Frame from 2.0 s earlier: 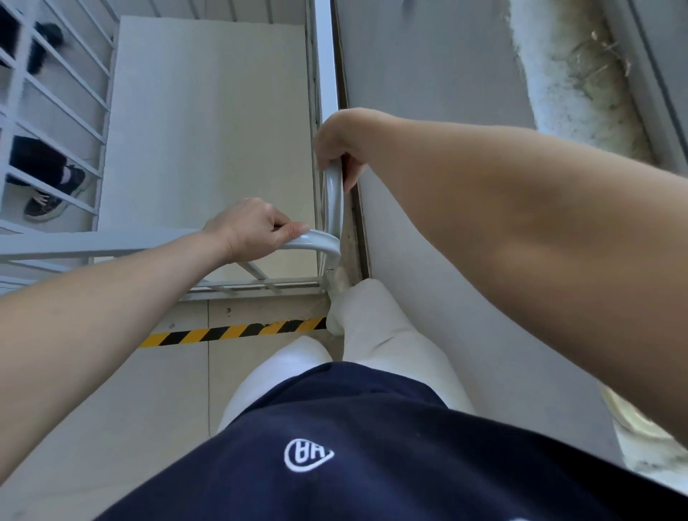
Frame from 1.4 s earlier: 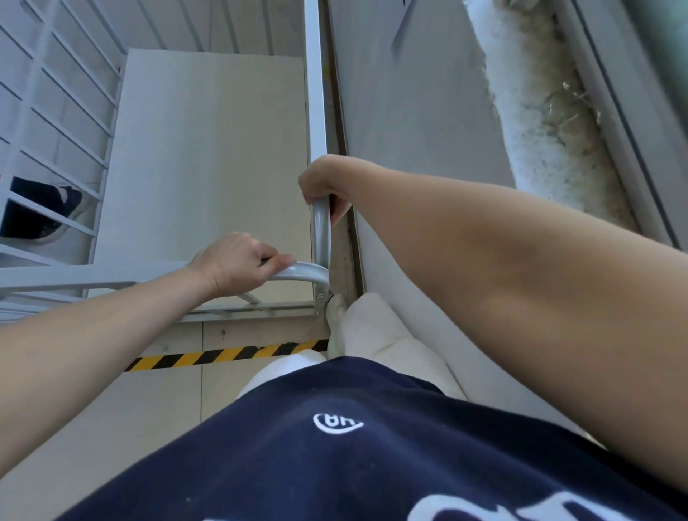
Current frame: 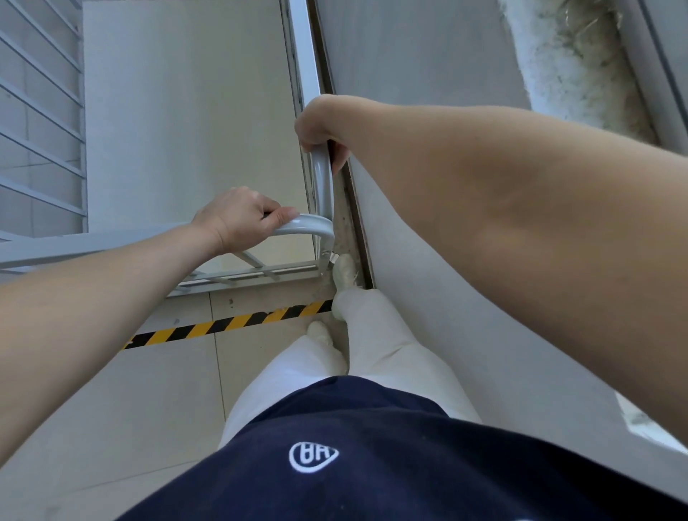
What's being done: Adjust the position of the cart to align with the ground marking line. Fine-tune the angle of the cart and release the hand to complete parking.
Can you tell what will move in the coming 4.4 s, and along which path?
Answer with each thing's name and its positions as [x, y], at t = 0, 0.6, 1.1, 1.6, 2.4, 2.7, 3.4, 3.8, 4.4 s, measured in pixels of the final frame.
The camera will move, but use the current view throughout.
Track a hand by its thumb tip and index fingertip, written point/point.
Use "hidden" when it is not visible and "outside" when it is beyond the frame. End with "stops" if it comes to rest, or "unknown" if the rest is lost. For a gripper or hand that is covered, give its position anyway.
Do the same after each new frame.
white metal cage cart: [193, 129] [194, 116] [206, 114] [202, 118] [10, 188] [168, 119] [168, 119] [112, 131] [137, 129]
left hand: [298, 204]/[275, 227] [296, 198]/[264, 221] [292, 197]/[266, 222] [291, 199]/[261, 226] [38, 260]/[58, 254] outside outside outside outside

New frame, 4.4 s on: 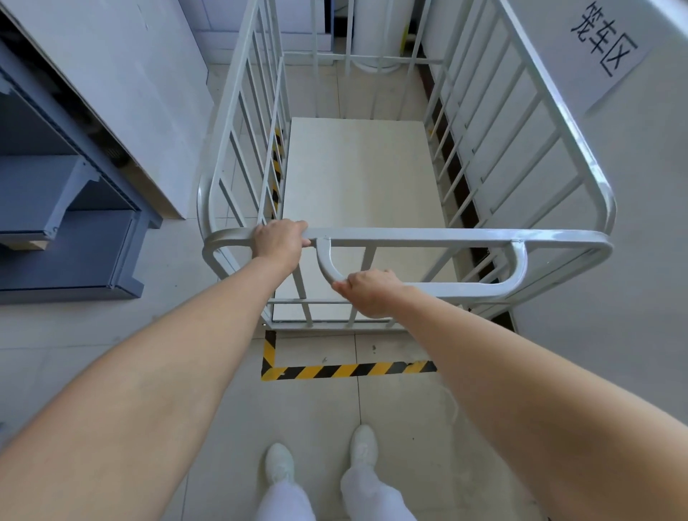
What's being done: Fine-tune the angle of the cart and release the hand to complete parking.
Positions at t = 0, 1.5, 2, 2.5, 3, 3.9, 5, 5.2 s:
left hand: [305, 232]/[298, 235] [333, 255]/[320, 259] [317, 248]/[312, 226] [266, 195]/[262, 179] [183, 199]/[193, 180] [218, 183]/[243, 165] [236, 207]/[242, 207] [236, 209]/[241, 208]
right hand: [351, 284]/[340, 281] [372, 302]/[385, 313] [348, 258]/[360, 244] [297, 219]/[321, 193] [201, 216]/[243, 198] [219, 194]/[259, 199] [233, 254]/[258, 264] [234, 252]/[258, 263]

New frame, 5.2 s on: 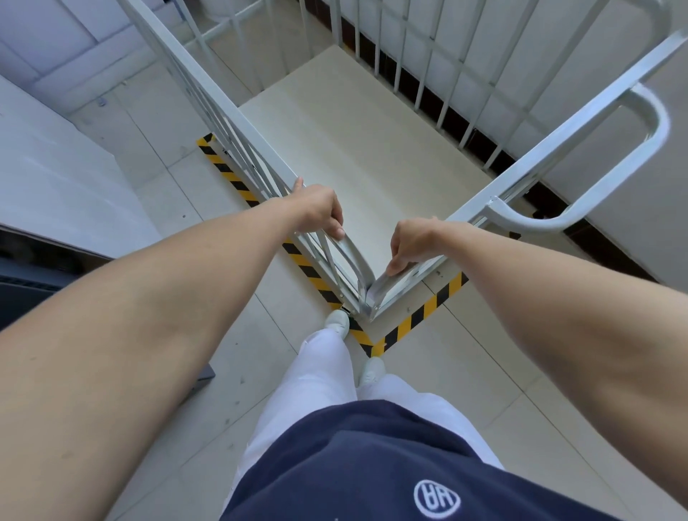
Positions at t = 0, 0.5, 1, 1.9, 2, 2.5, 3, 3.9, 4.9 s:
white metal cage cart: [360, 156] [361, 153] [365, 156] [367, 150] [368, 150] [366, 150] [365, 146] [367, 149] [371, 140]
left hand: [348, 229]/[342, 226] [346, 226]/[341, 225] [362, 226]/[354, 222] [361, 227]/[354, 225] [361, 229]/[354, 226] [360, 227]/[349, 224] [361, 226]/[347, 224] [360, 230]/[350, 225] [446, 212]/[435, 196]
right hand: [382, 268]/[400, 263] [380, 264]/[397, 261] [397, 261]/[414, 260] [394, 262]/[412, 260] [394, 262]/[413, 259] [395, 260]/[414, 255] [398, 259]/[416, 256] [393, 262]/[411, 260] [451, 204]/[453, 187]

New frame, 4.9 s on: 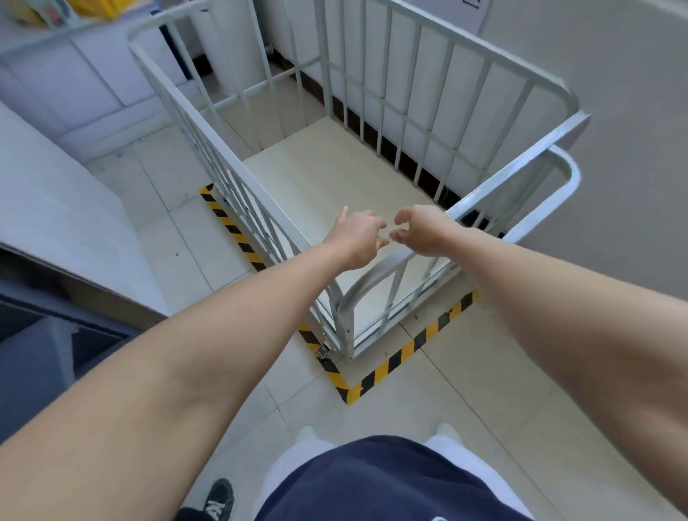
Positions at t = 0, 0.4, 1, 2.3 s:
left hand: [386, 235]/[381, 224] [445, 223]/[421, 210] [545, 273]/[511, 256] [510, 243]/[510, 249]
right hand: [392, 229]/[397, 218] [459, 227]/[455, 216] [551, 250]/[532, 227] [534, 216]/[525, 217]

